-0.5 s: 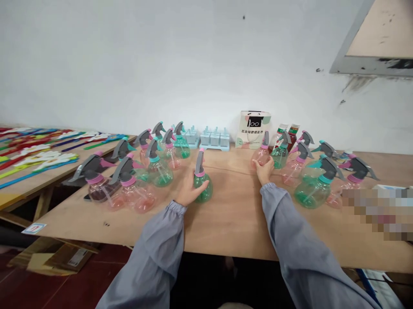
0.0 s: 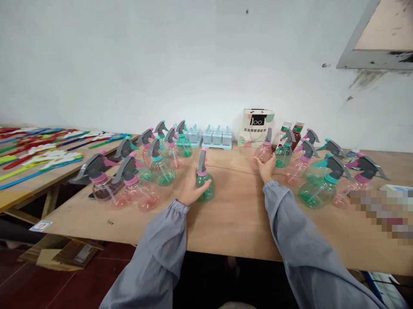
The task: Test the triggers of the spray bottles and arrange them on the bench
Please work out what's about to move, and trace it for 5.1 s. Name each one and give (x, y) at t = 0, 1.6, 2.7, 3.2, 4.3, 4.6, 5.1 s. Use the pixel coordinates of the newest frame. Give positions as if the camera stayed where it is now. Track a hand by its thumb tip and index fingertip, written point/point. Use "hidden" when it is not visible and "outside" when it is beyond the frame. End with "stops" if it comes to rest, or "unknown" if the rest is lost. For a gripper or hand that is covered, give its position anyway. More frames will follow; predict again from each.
green spray bottle with pink collar: (205, 182) (238, 187) (236, 186) (238, 187) (238, 184) (274, 173) (274, 169)
pink spray bottle with pink collar: (140, 191) (197, 182) (200, 173) stops
left hand: (209, 180)/(207, 168) (209, 176)/(202, 168) (211, 178)/(197, 159) stops
right hand: (255, 157)/(273, 152) (232, 164)/(229, 157) (239, 161)/(236, 157) (238, 161)/(234, 157) (237, 160)/(233, 156) (275, 151)/(277, 158) (273, 149)/(285, 142)

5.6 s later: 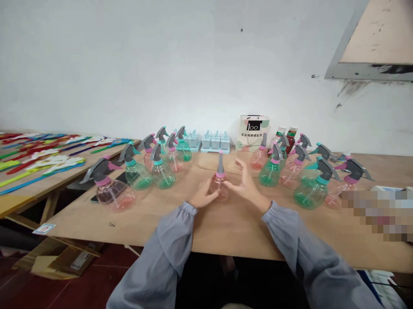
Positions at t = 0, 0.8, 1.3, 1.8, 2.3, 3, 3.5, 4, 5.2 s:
pink spray bottle with pink collar: (210, 179) (233, 189) (230, 195) (234, 191) (231, 189) (236, 187) (285, 191) stops
pale green spray bottle with teal collar: (163, 172) (170, 172) (193, 178) (193, 177) (194, 178) (194, 177) (194, 179) (194, 179) (222, 188)
right hand: (228, 180)/(236, 160) (230, 164)/(225, 159) (231, 166)/(222, 160) (232, 166)/(228, 161) (233, 163)/(230, 160) (241, 163)/(239, 161) (291, 169)/(291, 168) (293, 181)/(330, 168) (214, 172)/(210, 165)

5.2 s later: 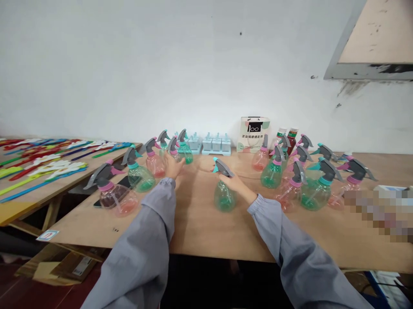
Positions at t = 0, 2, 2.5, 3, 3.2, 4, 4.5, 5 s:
pale green spray bottle with teal collar: (225, 191) (228, 193) (223, 193) (224, 192) (227, 187) (236, 175) (243, 158) (242, 158)
right hand: (216, 176)/(212, 168) (230, 167)/(227, 162) (228, 168)/(225, 164) (229, 167)/(226, 163) (228, 165)/(226, 162) (229, 179)/(242, 166) (236, 159)/(250, 156) (236, 160)/(251, 157)

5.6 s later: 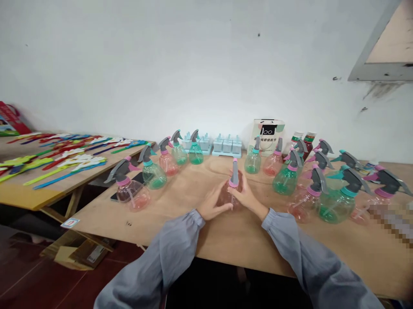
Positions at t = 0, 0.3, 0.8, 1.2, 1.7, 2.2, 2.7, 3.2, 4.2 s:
pink spray bottle with pink collar: (233, 193) (241, 185) (245, 182) (244, 187) (238, 189) (237, 195) (235, 195) (234, 195) (258, 181)
green spray bottle with teal collar: (196, 152) (196, 152) (198, 152) (201, 177) (202, 184) stops
left hand: (229, 201)/(225, 179) (197, 150)/(189, 145) (201, 146)/(197, 143) (203, 167)/(201, 162) (208, 181)/(200, 167) (207, 182)/(201, 168) (207, 182)/(200, 167) (207, 182)/(201, 166) (208, 182)/(202, 169)
right hand: (228, 187)/(233, 168) (236, 185)/(238, 167) (235, 184)/(236, 169) (238, 170)/(236, 168) (241, 164)/(241, 165) (236, 170)/(234, 168) (232, 172)/(231, 169) (231, 172)/(230, 169) (254, 165)/(258, 165)

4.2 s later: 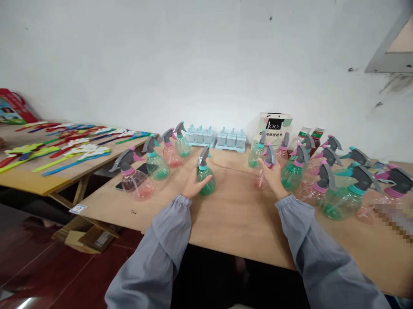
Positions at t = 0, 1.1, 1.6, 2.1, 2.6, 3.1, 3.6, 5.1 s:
green spray bottle with teal collar: (205, 177) (206, 177) (226, 189) (231, 193) (232, 192) (233, 193) (238, 193) (237, 191)
pink spray bottle with pink collar: (136, 181) (136, 181) (136, 181) (136, 181) (173, 178) (203, 175) (200, 175) (199, 175)
left hand: (211, 175)/(205, 162) (212, 176)/(205, 162) (230, 195)/(227, 175) (131, 180)/(115, 181) unknown
right hand: (259, 159)/(262, 159) (259, 171)/(277, 161) (227, 184)/(242, 162) (221, 180)/(231, 155) (228, 173)/(224, 161) (233, 165)/(227, 155) (238, 165)/(234, 161) (243, 163)/(238, 160)

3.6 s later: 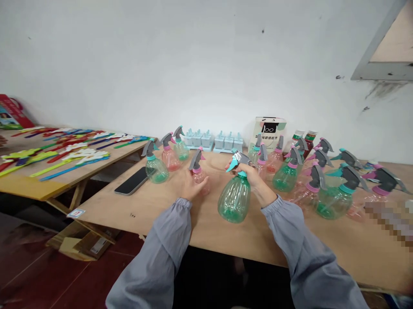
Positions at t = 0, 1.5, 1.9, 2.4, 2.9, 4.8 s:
green spray bottle with teal collar: (235, 194) (233, 192) (261, 196) (263, 190) stops
pink spray bottle with pink collar: (199, 178) (198, 179) (197, 178) (197, 178) (202, 181) (214, 198)
green spray bottle with teal collar: (155, 167) (155, 167) (155, 167) (155, 167) (155, 167) (187, 177)
left hand: (207, 177)/(196, 171) (207, 177)/(196, 170) (207, 177)/(197, 169) (207, 177)/(197, 169) (206, 179)/(201, 169) (193, 174)/(182, 165)
right hand: (235, 168)/(231, 164) (239, 165)/(235, 163) (261, 174)/(259, 171) (261, 171)/(277, 160) (253, 190)/(283, 178) (218, 170)/(212, 165)

